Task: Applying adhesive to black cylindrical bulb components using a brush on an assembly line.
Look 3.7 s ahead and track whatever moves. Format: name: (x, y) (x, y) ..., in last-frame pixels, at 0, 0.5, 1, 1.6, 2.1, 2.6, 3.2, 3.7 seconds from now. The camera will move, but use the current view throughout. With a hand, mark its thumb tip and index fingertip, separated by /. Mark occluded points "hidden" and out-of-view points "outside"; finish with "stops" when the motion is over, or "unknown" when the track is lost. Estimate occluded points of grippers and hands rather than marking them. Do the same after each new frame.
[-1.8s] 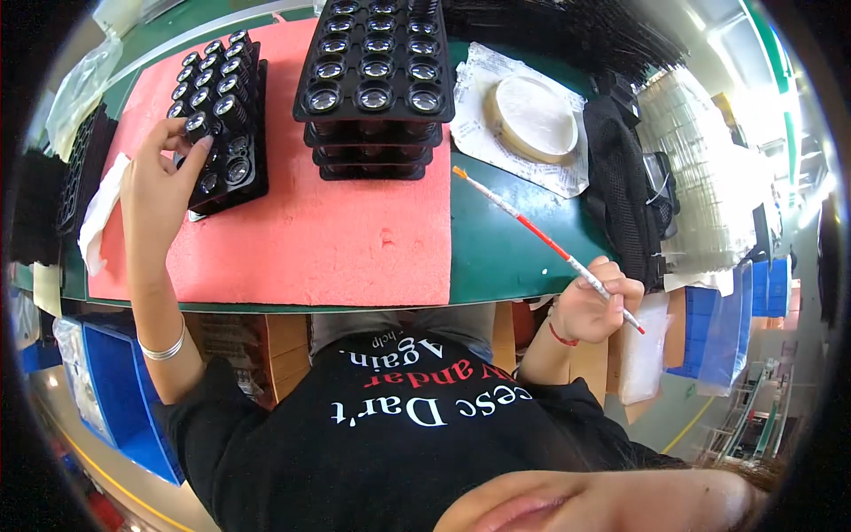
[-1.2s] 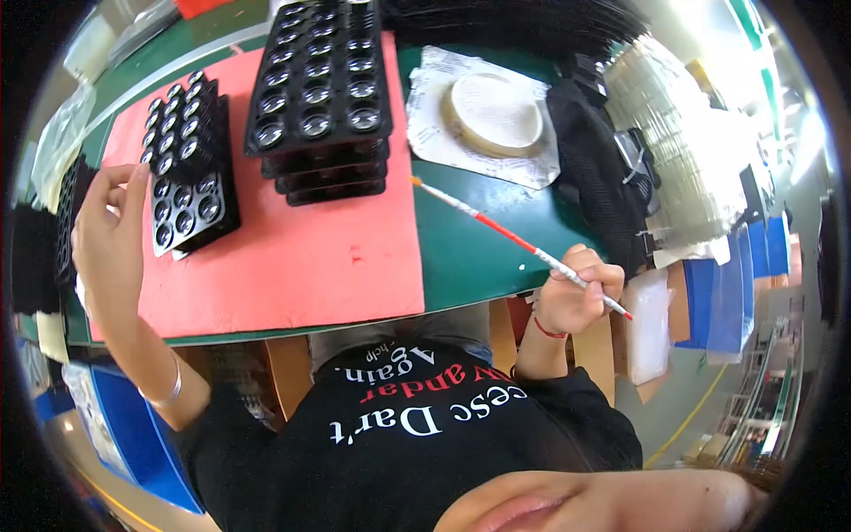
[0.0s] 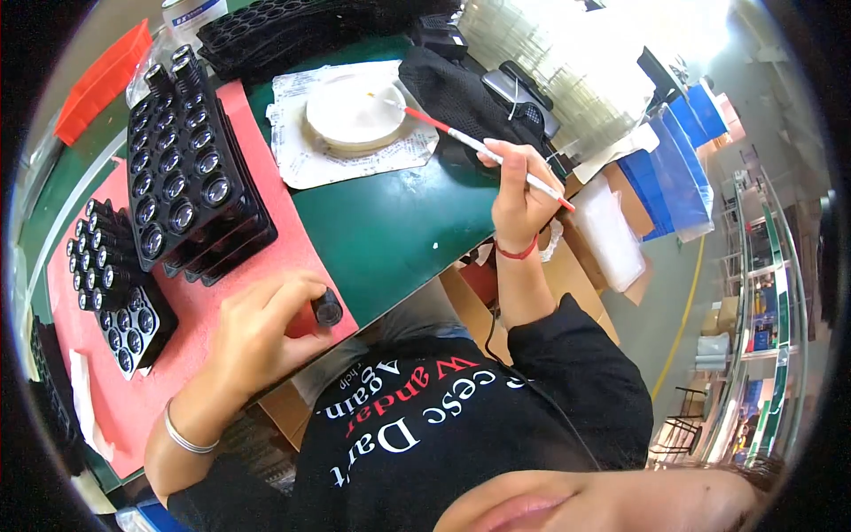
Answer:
red and white paintbrush: (476, 145) (471, 136) (436, 223) (430, 225) (429, 221) (438, 195) stops
black cylindrical lens component: (326, 310) (313, 274) (300, 249) (299, 252) (297, 250) (308, 288) (89, 324) (94, 318)
left hand: (320, 327)/(318, 296) (307, 300)/(302, 271) (298, 272)/(292, 259) (293, 270)/(292, 250) (290, 270)/(293, 242) (284, 307)/(276, 270) (98, 331)/(83, 329) (100, 327)/(86, 324)
right hand: (513, 148)/(495, 148) (545, 130)/(506, 138) (561, 205)/(521, 211) (549, 210)/(514, 214) (548, 210)/(513, 214) (546, 198)/(513, 202) stops

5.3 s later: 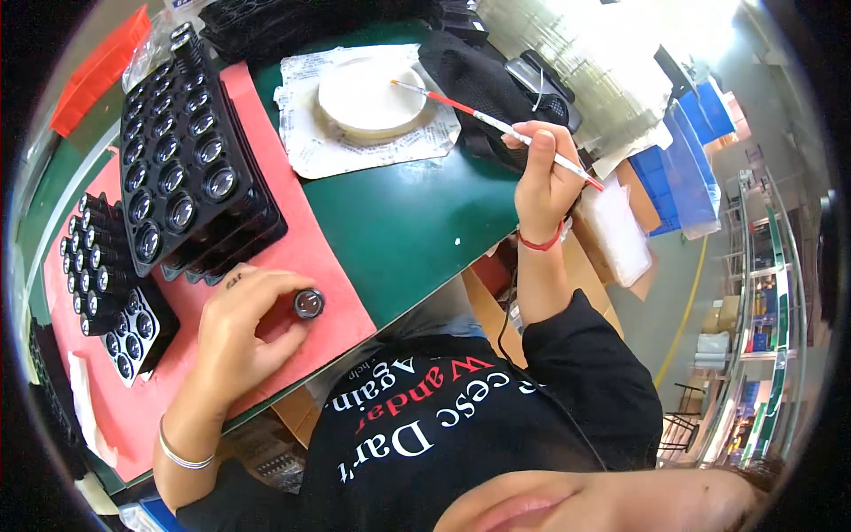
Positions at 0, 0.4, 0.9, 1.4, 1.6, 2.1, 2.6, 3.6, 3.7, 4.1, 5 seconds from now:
red and white paintbrush: (499, 125) (497, 126) (435, 242) (430, 245) (432, 244) (431, 222) (438, 232) (450, 217) (451, 215) (445, 238) (442, 235)
black cylindrical lens component: (307, 303) (296, 296) (298, 282) (297, 281) (297, 279) (296, 279) (293, 278) (296, 338) (207, 319) (117, 324) (102, 339)
left hand: (297, 323)/(304, 288) (300, 321)/(295, 280) (299, 302)/(284, 283) (294, 305)/(283, 272) (289, 304)/(284, 266) (290, 302)/(286, 255) (291, 303)/(285, 254) (245, 335)/(232, 311) (191, 337)/(156, 314) (131, 332)/(106, 320) (111, 345)/(99, 349)
right hand: (546, 130)/(524, 130) (600, 147)/(563, 146) (580, 217)/(533, 218) (569, 220)/(530, 225) (569, 220)/(531, 225) (568, 220)/(529, 222) (572, 219)/(540, 225) (585, 227)/(543, 225) (588, 232)/(541, 228) (586, 244)/(526, 237) (580, 244)/(523, 238)

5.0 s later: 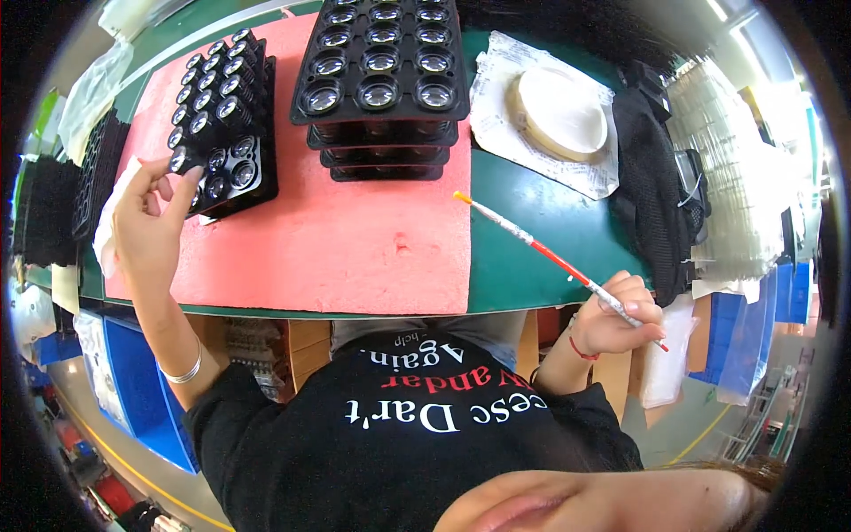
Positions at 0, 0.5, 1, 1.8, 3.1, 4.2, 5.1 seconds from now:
red and white paintbrush: (561, 265) (563, 261) (565, 268) (661, 213) (653, 200) (637, 211) (608, 259)
black cylindrical lens component: (185, 161) (230, 137) hidden hidden (228, 136) stops
black cylindrical lens component: hidden hidden hidden (468, 278) (440, 238) (440, 232) (444, 217)
left hand: (190, 172)/(173, 168) (238, 150)/(210, 142) outside (438, 279)/(482, 253) (434, 262)/(442, 222) (433, 259)/(437, 220) (442, 246)/(437, 208)
right hand: (662, 339)/(624, 307) (662, 339)/(624, 305) (655, 336)/(618, 301) (685, 247)/(676, 238) (680, 242)/(670, 235) (699, 270)/(676, 271) (684, 316)/(662, 302)

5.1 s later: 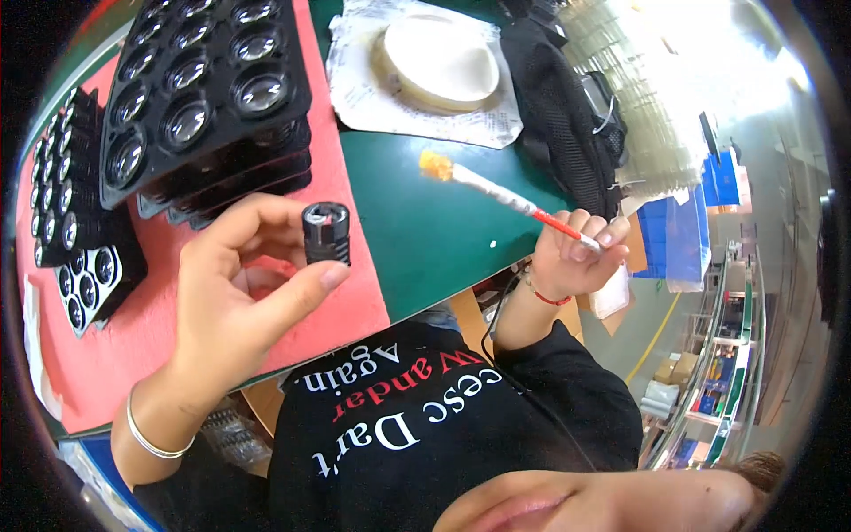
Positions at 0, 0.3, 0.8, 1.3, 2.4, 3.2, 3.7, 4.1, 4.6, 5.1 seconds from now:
red and white paintbrush: (529, 210) (485, 253) (478, 252) (480, 240) (492, 231) (495, 224) (495, 237) (499, 239) (498, 239) (473, 240)
black cylindrical lens component: (326, 234) (325, 233) (323, 235) (324, 235) hidden (63, 258) stops
black cylindrical lens component: outside outside outside outside outside outside outside outside (229, 87) (249, 262)
right hand: (631, 252)/(602, 242) (619, 270)/(586, 255) (615, 263)/(580, 250) (612, 251)/(580, 245) (611, 256)/(584, 247) (609, 257)/(580, 245) (605, 260)/(576, 248) (585, 252)/(570, 246) (577, 248)/(561, 248) (583, 272)/(570, 255)

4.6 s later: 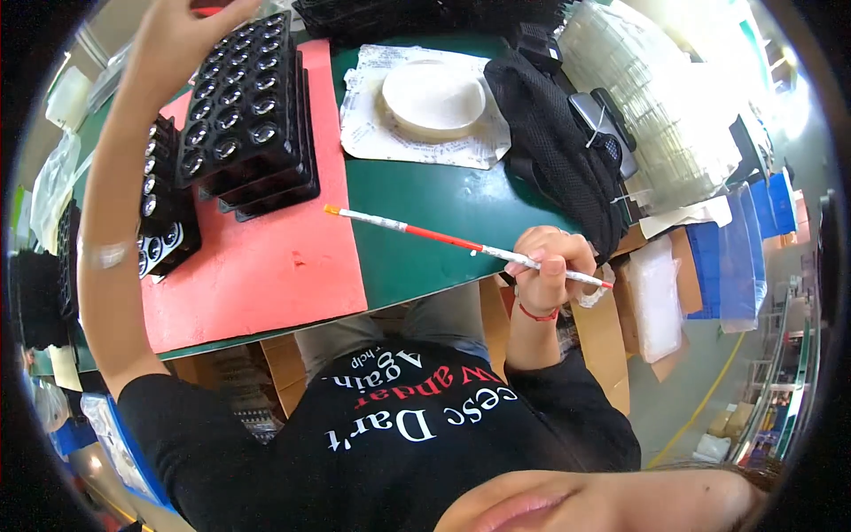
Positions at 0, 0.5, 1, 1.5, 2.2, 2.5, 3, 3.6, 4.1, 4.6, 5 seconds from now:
red and white paintbrush: (469, 245) (450, 247) (440, 272) (434, 288) (430, 301) (431, 297) (433, 286) (433, 267) (432, 268) (434, 272) (427, 273)
black cylindrical lens component: (260, 118) (270, 249) (298, 252) (304, 257) (307, 269) (306, 269) (298, 268) (286, 258) (285, 255) (292, 255) (293, 256)
left hand: (254, 1)/outside (283, 269)/(269, 239) (300, 273)/(281, 246) (303, 282)/(284, 248) (307, 288)/(292, 252) (307, 287)/(291, 252) (299, 288)/(288, 251) (289, 278)/(279, 249) (290, 274)/(277, 245) (298, 274)/(280, 251) (301, 275)/(282, 252)
right hand: (549, 253)/(536, 255) (547, 274)/(542, 260) (528, 297)/(529, 273) (533, 310)/(525, 280) (538, 316)/(522, 284) (536, 313)/(523, 285) (523, 302)/(524, 281) (510, 292)/(521, 275) (507, 293)/(521, 278) (510, 290)/(525, 281) (504, 289)/(513, 286)

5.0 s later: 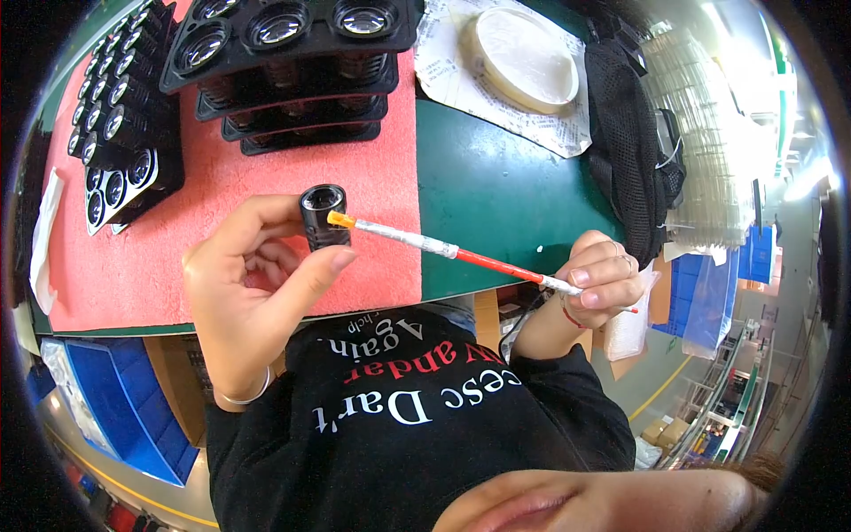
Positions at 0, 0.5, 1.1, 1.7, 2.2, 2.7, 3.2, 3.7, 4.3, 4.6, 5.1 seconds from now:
red and white paintbrush: (484, 261) (484, 252) (509, 227) (499, 243) (585, 202) (582, 204) (591, 216) (591, 194) (611, 177) (608, 184) (677, 179)
black cylindrical lens component: (326, 218) (318, 218) (89, 202) (84, 168) hidden hidden hidden hidden hidden hidden hidden
black plastic tray with round holes: (282, 21) (282, 21) (282, 21) (282, 21) (282, 21) outside outside outside hidden hidden hidden
black cylindrical lens component: hidden hidden hidden hidden hidden hidden hidden (351, 12) (207, 65) (210, 63) (295, 256)
left hand: (339, 249)/(310, 210) (326, 248)/(309, 205) (117, 206)/(86, 189) (92, 184)/(77, 182) unknown
right hand: (569, 299)/(580, 299) (565, 293)/(577, 291) (572, 285)/(586, 280) (568, 298)/(575, 289) (615, 296)/(627, 296) (594, 287)/(616, 292) (602, 288)/(619, 292) (593, 279)/(620, 285) (623, 278)/(632, 262) (621, 259)/(629, 245) (697, 202)/(686, 191)

